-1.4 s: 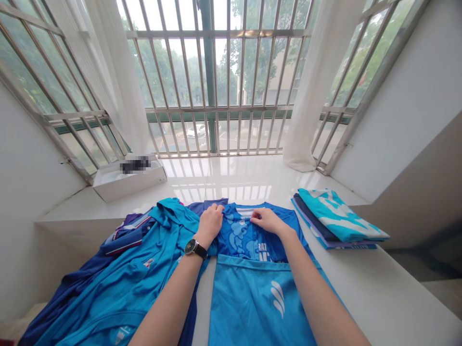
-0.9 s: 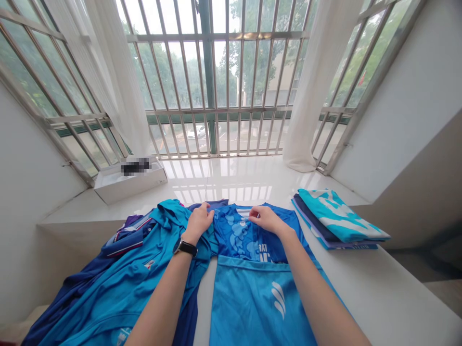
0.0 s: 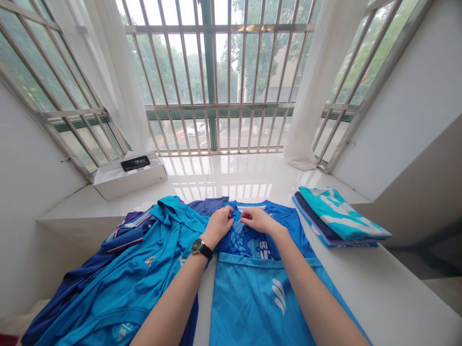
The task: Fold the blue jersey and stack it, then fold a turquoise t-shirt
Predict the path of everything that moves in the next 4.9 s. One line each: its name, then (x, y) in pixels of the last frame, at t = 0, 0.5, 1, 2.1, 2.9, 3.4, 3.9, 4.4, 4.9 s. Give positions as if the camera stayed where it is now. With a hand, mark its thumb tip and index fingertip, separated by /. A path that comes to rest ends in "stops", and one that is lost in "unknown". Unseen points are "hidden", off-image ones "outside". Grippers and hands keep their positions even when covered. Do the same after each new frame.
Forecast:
blue printed jersey: (258, 271) (257, 272) (257, 269) (264, 265) (262, 273) (272, 296) (268, 289) (268, 276) (261, 274)
left hand: (232, 221)/(235, 213) (231, 216)/(230, 213) (234, 220)/(234, 215) (230, 231)/(232, 214) (233, 232)/(234, 220) (247, 274)/(241, 265) (247, 266)/(241, 263) (286, 219)/(285, 219) (295, 218)/(298, 218)
right hand: (242, 220)/(242, 222) (244, 219)/(245, 220) (243, 220)/(244, 222) (244, 231)/(244, 224) (272, 227)/(274, 230) (294, 268)/(294, 271) (294, 246)/(296, 250) (300, 228)/(300, 223) (297, 228)/(299, 230)

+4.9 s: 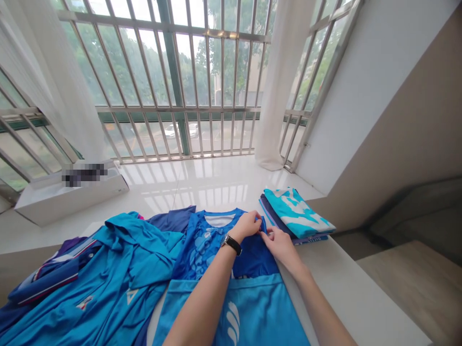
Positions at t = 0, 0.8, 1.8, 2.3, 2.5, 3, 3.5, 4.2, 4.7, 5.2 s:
left hand: (259, 222)/(262, 221) (258, 219)/(260, 213) (256, 224)/(260, 223) (204, 226)/(205, 218) (194, 228)/(200, 218) (193, 223)/(192, 219) (193, 222)/(190, 221) (192, 221)/(184, 213) (192, 231)/(183, 229) (186, 233)/(182, 234)
right hand: (262, 232)/(264, 233) (261, 237)/(261, 239) (259, 239)/(257, 241) stops

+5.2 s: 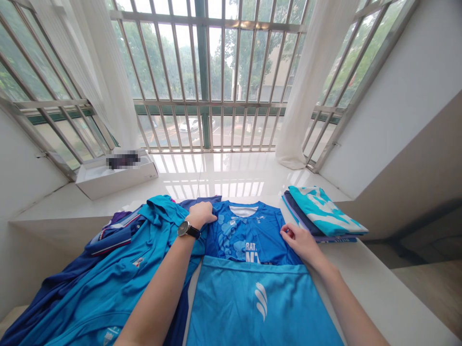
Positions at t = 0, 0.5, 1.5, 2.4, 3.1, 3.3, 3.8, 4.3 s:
left hand: (214, 218)/(210, 219) (219, 219)/(210, 222) (214, 207)/(215, 203) (213, 210)/(216, 201) (213, 207)/(211, 207) (213, 207)/(212, 205) (216, 211)/(211, 202) (218, 210)/(220, 204)

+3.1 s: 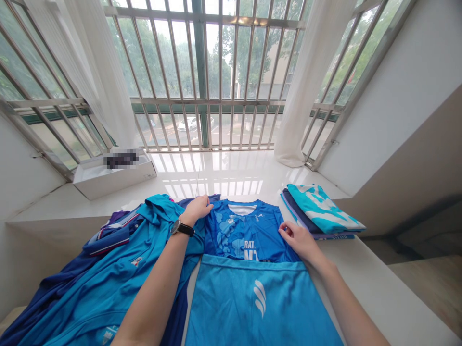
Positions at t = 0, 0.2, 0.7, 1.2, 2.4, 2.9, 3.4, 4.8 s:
blue printed jersey: (253, 270) (253, 270) (252, 270) (252, 271) (252, 273) (257, 296) outside (263, 271)
left hand: (211, 205)/(209, 205) (212, 206)/(210, 204) (215, 210)/(210, 201) (217, 209)/(219, 202) (221, 206)/(218, 197) outside outside (215, 230)/(214, 227)
right hand: (280, 230)/(280, 232) (281, 230)/(280, 232) (281, 230)/(280, 233) (280, 230)/(280, 233) (276, 219)/(277, 208) outside outside (297, 238)/(299, 238)

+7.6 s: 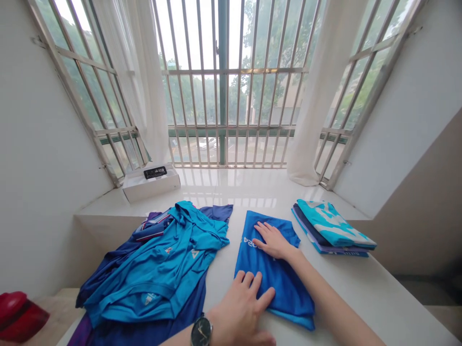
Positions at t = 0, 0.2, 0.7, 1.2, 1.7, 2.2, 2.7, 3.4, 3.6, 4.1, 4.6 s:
blue printed jersey: (273, 264) (271, 261) (269, 257) (261, 253) (256, 236) (258, 235) (257, 230) (257, 229) (257, 230) (258, 235) (259, 235)
left hand: outside/(275, 290) (281, 315)/(272, 287) (275, 304)/(270, 255) (271, 306)/(267, 265) (263, 281)/(262, 252) (258, 275)/(252, 271) (254, 261)/(253, 263) (244, 253)/(243, 253) (243, 245)/(241, 249) (241, 240)/(238, 240) (244, 243)/(241, 236)
right hand: (253, 240)/(255, 227) (251, 240)/(253, 225) (259, 229)/(268, 217) (236, 224)/(239, 212) (250, 239)/(248, 227) (259, 239)/(254, 235) (261, 266)/(262, 257) (275, 245)/(274, 249) (277, 241)/(279, 247) stops

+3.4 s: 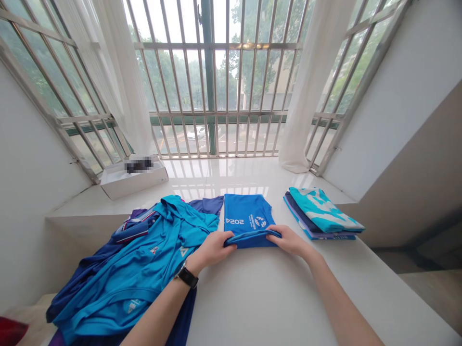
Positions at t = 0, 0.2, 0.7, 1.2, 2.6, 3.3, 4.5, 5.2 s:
blue printed jersey: (249, 221) (249, 222) (250, 226) (251, 227) (250, 226) (250, 226) (249, 227) (256, 250)
left hand: (236, 247)/(234, 246) (234, 238)/(232, 242) (232, 233)/(230, 233) (236, 236)/(233, 229) (252, 263)/(250, 236) (251, 259)/(248, 235) (227, 239)/(229, 241) (232, 232)/(226, 242)
right hand: (268, 236)/(266, 239) (269, 232)/(271, 238) (268, 233)/(274, 238) (269, 231)/(273, 236) (269, 227)/(277, 231) (266, 231)/(267, 236) (265, 235)/(268, 239) (264, 249)/(273, 255)

